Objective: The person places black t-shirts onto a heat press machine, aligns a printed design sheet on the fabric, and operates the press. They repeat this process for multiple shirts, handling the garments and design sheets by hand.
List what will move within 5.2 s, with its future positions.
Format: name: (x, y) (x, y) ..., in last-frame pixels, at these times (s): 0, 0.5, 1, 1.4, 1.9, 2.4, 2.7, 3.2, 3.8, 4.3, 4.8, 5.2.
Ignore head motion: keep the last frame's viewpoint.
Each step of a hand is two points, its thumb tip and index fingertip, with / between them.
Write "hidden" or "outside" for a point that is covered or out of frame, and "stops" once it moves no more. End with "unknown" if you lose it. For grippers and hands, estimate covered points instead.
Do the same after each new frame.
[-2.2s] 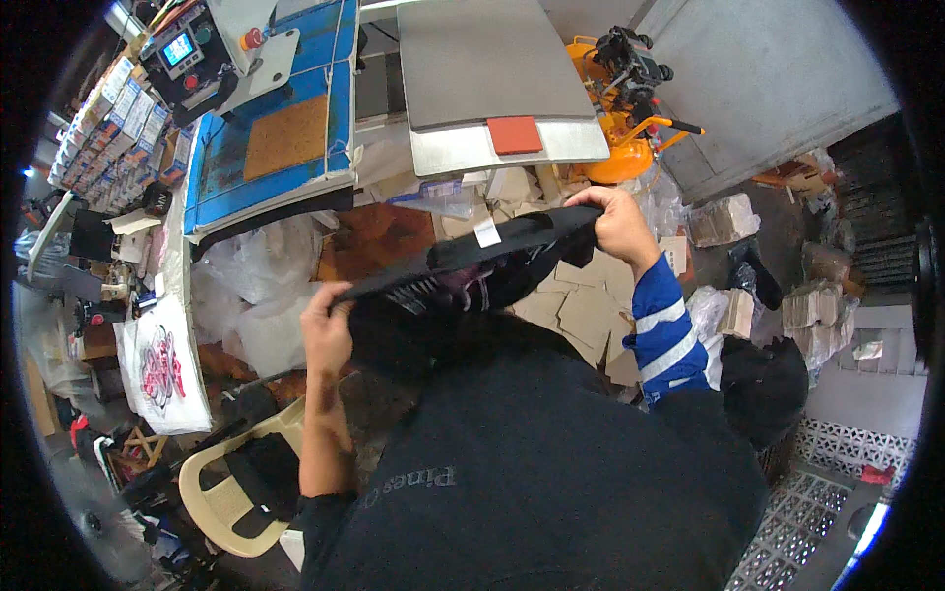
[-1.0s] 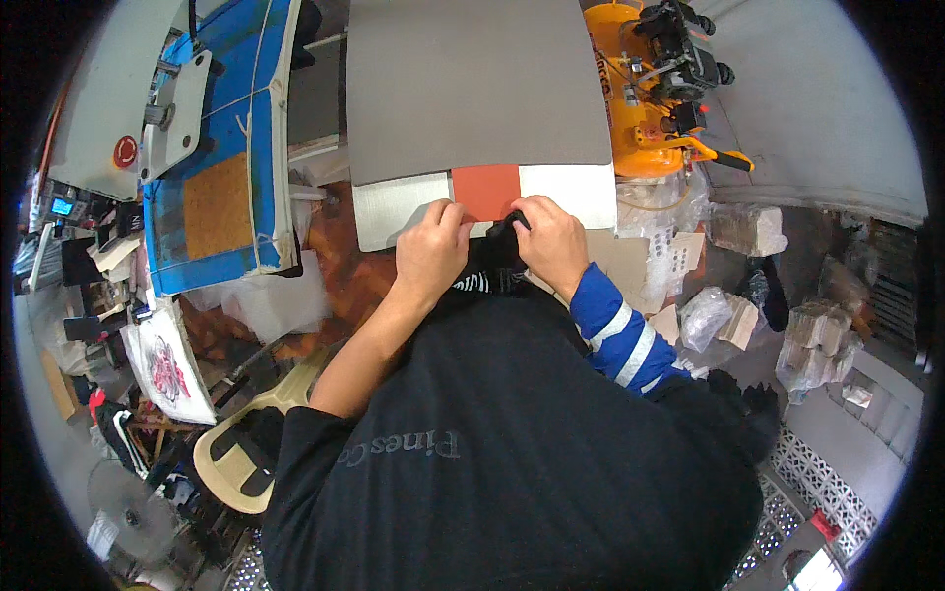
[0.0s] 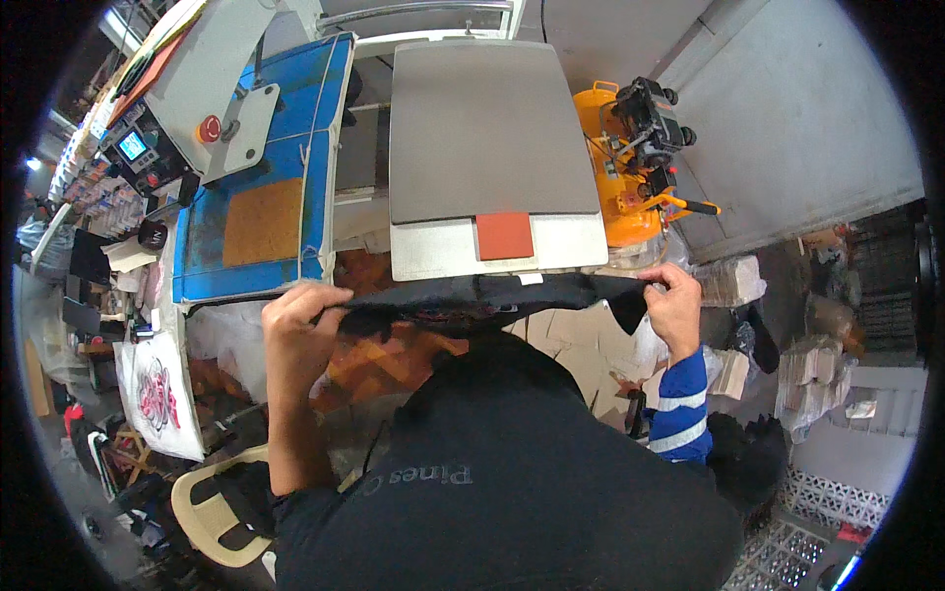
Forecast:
black t-shirt with Medical Technology print: (480, 303) (469, 281) (491, 147) (485, 206) (488, 227) (485, 230) (486, 233) (487, 226) (429, 134) stops
left hand: (338, 307)/(339, 294) (284, 290)/(284, 272) (334, 8)/(329, 3) (382, 58)/(383, 61) (476, 92)/(478, 73) (391, 84)/(376, 88) (395, 81)/(386, 80) (460, 130)/(449, 105) (440, 319)/(433, 274) (476, 345)/(487, 311) (513, 272)/(518, 244) (616, 340)/(634, 310)
right hand: (650, 284)/(645, 274) (682, 251)/(679, 236) (677, 27)/(674, 23) (602, 72)/(597, 69) (511, 96)/(520, 78) (588, 91)/(593, 99) (590, 84)/(590, 88) (530, 130)/(548, 107) (560, 315)/(593, 280) (503, 328)/(527, 291) (488, 301)/(501, 291) (575, 452)/(581, 448)

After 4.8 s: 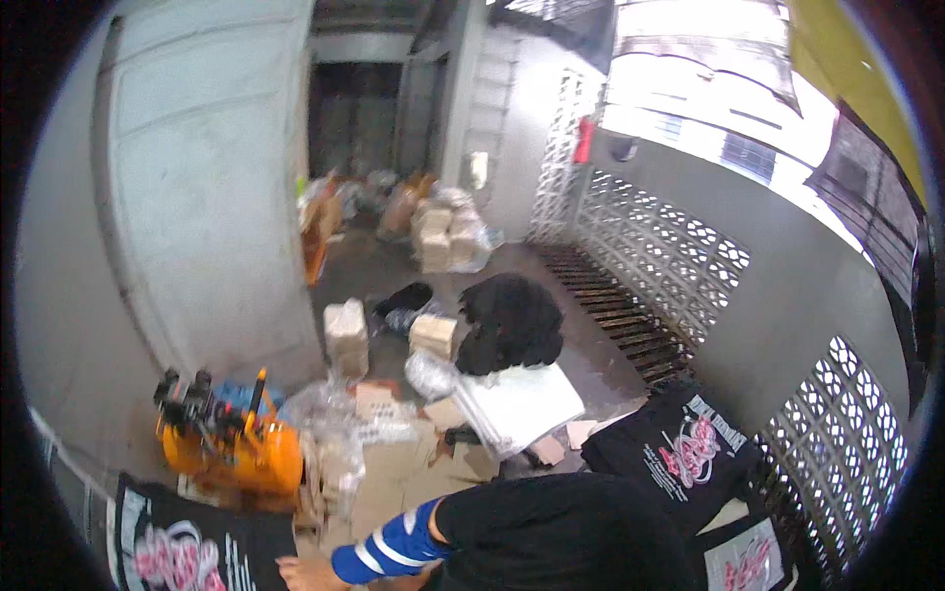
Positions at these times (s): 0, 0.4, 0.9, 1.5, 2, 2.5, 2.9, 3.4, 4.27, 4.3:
blue and white sliding heat press head: hidden hidden hidden hidden (137, 543) (150, 529) (153, 519) stops
left hand: (247, 589)/(226, 581) (273, 542)/(252, 528) (287, 567)/(264, 552) unknown
right hand: outside/(302, 590) (481, 515)/(479, 508) (409, 533)/(393, 521) unknown

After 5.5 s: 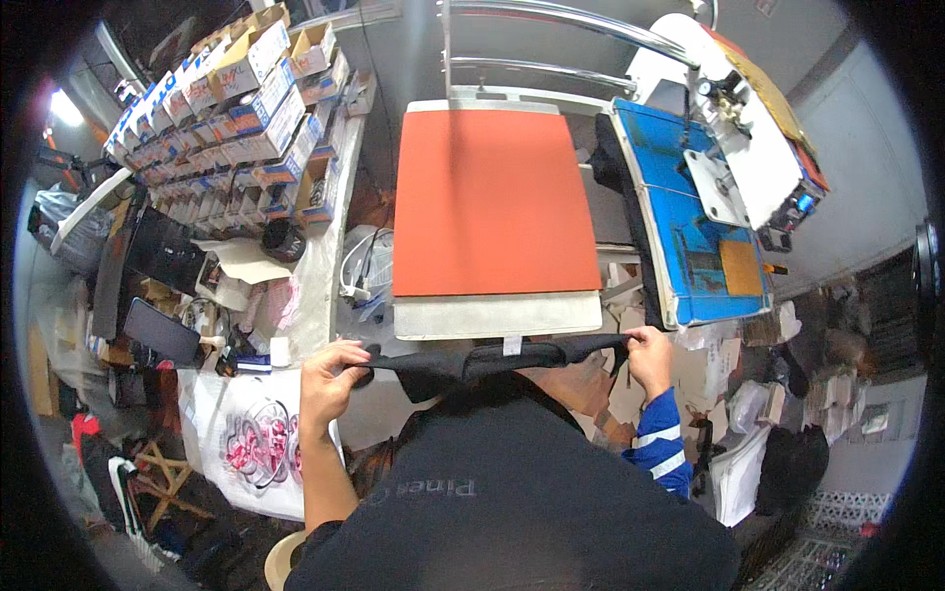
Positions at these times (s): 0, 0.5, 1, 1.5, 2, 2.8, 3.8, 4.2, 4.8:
plain black t-shirt: (495, 361) (503, 239) (494, 221) (490, 211) (498, 206) (496, 237) (499, 235) (494, 224) (486, 218)
left hand: (364, 370)/(365, 364) (264, 206)/(260, 202) (383, 110)/(376, 114) (443, 115)/(440, 106) (426, 161)/(418, 138) (373, 297)/(379, 301) (393, 295)/(397, 301) (375, 216)/(391, 225) (393, 144)/(401, 146)
right hand: (631, 344)/(628, 336) (712, 182)/(711, 182) (600, 122)/(593, 125) (525, 121)/(533, 111) (554, 161)/(567, 143) (616, 284)/(603, 283) (615, 298)/(603, 299) (598, 214)/(579, 219) (581, 146)/(585, 150)

